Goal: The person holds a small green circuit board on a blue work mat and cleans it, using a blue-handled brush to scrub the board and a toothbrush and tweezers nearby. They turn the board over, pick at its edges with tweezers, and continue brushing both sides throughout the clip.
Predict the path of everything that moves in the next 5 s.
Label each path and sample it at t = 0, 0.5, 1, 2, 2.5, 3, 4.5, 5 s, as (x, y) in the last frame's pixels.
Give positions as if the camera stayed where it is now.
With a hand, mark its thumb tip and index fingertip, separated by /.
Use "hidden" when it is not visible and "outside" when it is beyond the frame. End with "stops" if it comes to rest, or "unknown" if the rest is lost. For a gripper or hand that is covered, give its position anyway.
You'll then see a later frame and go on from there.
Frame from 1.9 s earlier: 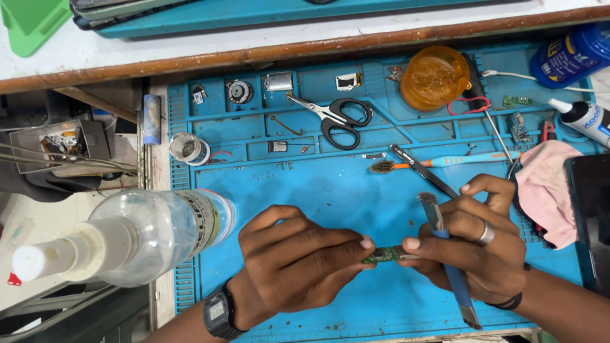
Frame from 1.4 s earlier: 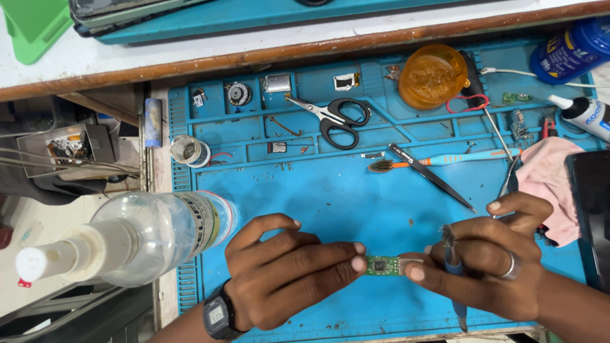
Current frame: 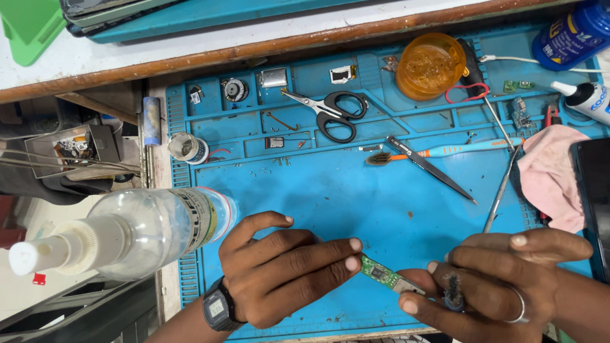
small green USB circuit board: (390, 278) (386, 279) (381, 280) (379, 279) (380, 282) (378, 281) stops
blue-handled double-ended brush: (455, 301) (452, 300) (448, 296) (442, 297) (443, 304) (440, 300) (435, 296) (434, 294)
left hand: (336, 266)/(352, 256) (330, 267)/(348, 259) (327, 269)/(346, 267) (328, 270)/(342, 264) (327, 270)/(343, 264) (330, 271)/(343, 265) (328, 266)/(342, 261) (322, 266)/(341, 261)
right hand: (413, 272)/(400, 301) (406, 274)/(401, 301) (404, 270)/(399, 299) (406, 273)/(400, 301) (407, 277)/(398, 303) (404, 280)/(394, 305) (411, 283)/(393, 300) (402, 284)/(388, 299)

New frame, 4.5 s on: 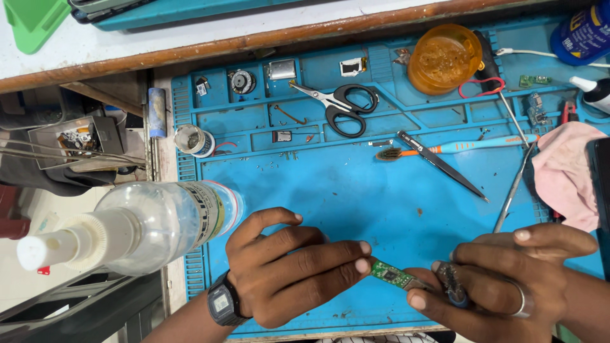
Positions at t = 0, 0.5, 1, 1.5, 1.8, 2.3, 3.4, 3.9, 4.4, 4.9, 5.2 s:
small green USB circuit board: (398, 277) (398, 278) (397, 278) (396, 278) (396, 281) (394, 275) (392, 269) (387, 216) (381, 222) (374, 218) (374, 218)
blue-handled double-ended brush: (457, 297) (457, 296) (460, 297) (454, 297) (455, 299) (456, 293) (449, 284) (476, 259) (459, 233) (449, 234) (445, 226)
left hand: (350, 265)/(366, 260) (344, 264)/(365, 261) (348, 266)/(363, 260) (361, 259)/(361, 259) (369, 271)/(360, 265) (370, 270)/(360, 261) (372, 260)/(366, 245) (360, 219)/(365, 212) (359, 230)/(356, 224) (352, 225)/(354, 224) (349, 225)/(354, 225)
right hand: (430, 283)/(414, 301) (421, 284)/(410, 299) (421, 285)/(411, 303) (428, 275)/(411, 305) (432, 275)/(415, 302) (433, 288)/(411, 299) (420, 275)/(403, 292) (434, 246)/(435, 221) (409, 236)/(407, 228) (397, 238)/(399, 229) (392, 236)/(397, 225)

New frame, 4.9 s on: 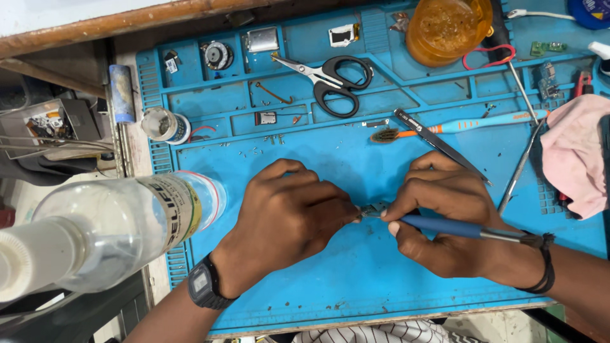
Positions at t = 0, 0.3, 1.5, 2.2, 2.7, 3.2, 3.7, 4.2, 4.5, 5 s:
small green USB circuit board: (371, 211) (371, 210) (375, 201) (371, 209) (365, 208) (367, 209) (363, 224) (364, 220) stops
blue-handled double-ended brush: (456, 228) (451, 218) (464, 223) (432, 215) (419, 237) (451, 200) (435, 196) (425, 212) (421, 214) (448, 190)
left hand: (346, 218)/(348, 218) (342, 219)/(349, 218) (349, 207)/(360, 192) (359, 226)/(347, 209) (353, 223)/(337, 212) (350, 226)/(335, 221) (339, 218)/(350, 207) (373, 246)/(342, 203) (366, 243)/(342, 202) (365, 242)/(342, 202)
right hand: (397, 232)/(399, 223) (391, 230)/(396, 217) (403, 220)/(409, 209) (378, 219)/(401, 215) (370, 223)/(388, 218) (384, 209)/(407, 213) (382, 210)/(411, 211) (370, 217)/(391, 213) (368, 217)/(387, 212) (383, 196)/(406, 203)

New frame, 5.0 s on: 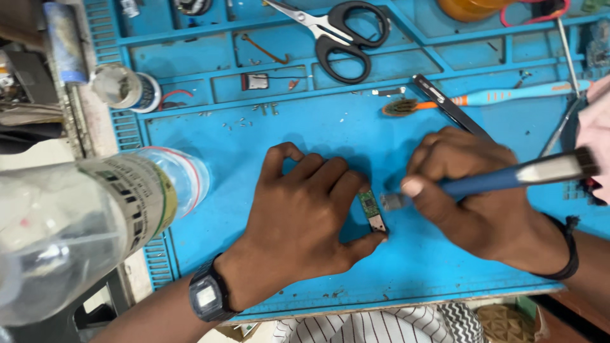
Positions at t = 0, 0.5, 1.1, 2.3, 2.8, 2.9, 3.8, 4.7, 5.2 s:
small green USB circuit board: (372, 210) (372, 210) (373, 210) (359, 204) (363, 205) (364, 205) (359, 206) (375, 220) (373, 224)
blue-handled double-ended brush: (486, 182) (455, 214) (521, 185) (442, 224) (488, 180) (473, 187) (465, 119) (452, 205) (442, 214)
left hand: (376, 237)/(352, 191) (376, 236)/(353, 191) (376, 242)/(357, 192) (352, 217)/(338, 209) (354, 220)/(344, 206) (355, 218)/(344, 204) (351, 223)/(345, 206) (370, 240)/(352, 232) (366, 240)/(344, 232)
right hand: (402, 186)/(430, 195) (384, 200)/(414, 204) (430, 176)/(449, 193) (379, 215)/(405, 211) (413, 195)/(444, 204) (400, 207)/(432, 206) (492, 193)/(452, 120) (407, 216)/(415, 202) (398, 236)/(394, 220)

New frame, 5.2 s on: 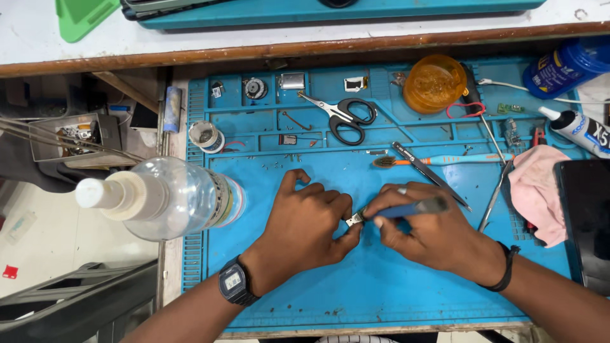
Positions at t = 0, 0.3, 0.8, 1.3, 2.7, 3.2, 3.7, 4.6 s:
small green USB circuit board: (359, 216) (359, 213) (359, 209) (358, 206) (360, 210) (359, 209) (359, 209) (347, 206)
blue-handled double-ended brush: (404, 210) (404, 206) (404, 213) (394, 224) (413, 209) (396, 229) (406, 206) (400, 204)
left hand: (355, 228)/(340, 221) (354, 226)/(339, 221) (353, 223)/(338, 221) (351, 222)/(336, 220) (352, 228)/(337, 225) (350, 227)/(335, 225) (352, 227)/(333, 226) (354, 229)/(347, 191)
right hand: (376, 226)/(374, 215) (376, 220)/(374, 208) (377, 217)/(378, 212) (376, 225)/(375, 213) (383, 216)/(378, 207) (378, 230)/(371, 219) (384, 208)/(380, 197) (367, 208)/(367, 196)

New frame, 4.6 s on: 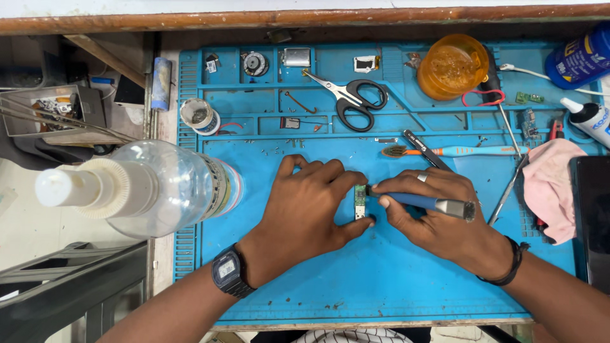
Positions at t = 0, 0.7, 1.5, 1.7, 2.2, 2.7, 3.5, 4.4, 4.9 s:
blue-handled double-ended brush: (417, 201) (422, 190) (435, 192) (439, 190) (414, 212) (434, 208) (418, 207) (418, 209) (410, 210)
left hand: (367, 226)/(361, 186) (369, 229)/(364, 188) (357, 220)/(364, 188) (336, 210)/(353, 187) (351, 210)/(347, 201) (351, 212)/(349, 203) (356, 212)/(354, 204) stops
right hand: (381, 204)/(381, 191) (385, 200)/(380, 189) (394, 202)/(389, 197) (399, 201)/(393, 193) (379, 215)/(377, 203) (383, 211)/(383, 203) (383, 212)/(384, 204) (381, 216)/(381, 208) (380, 222)/(378, 213)

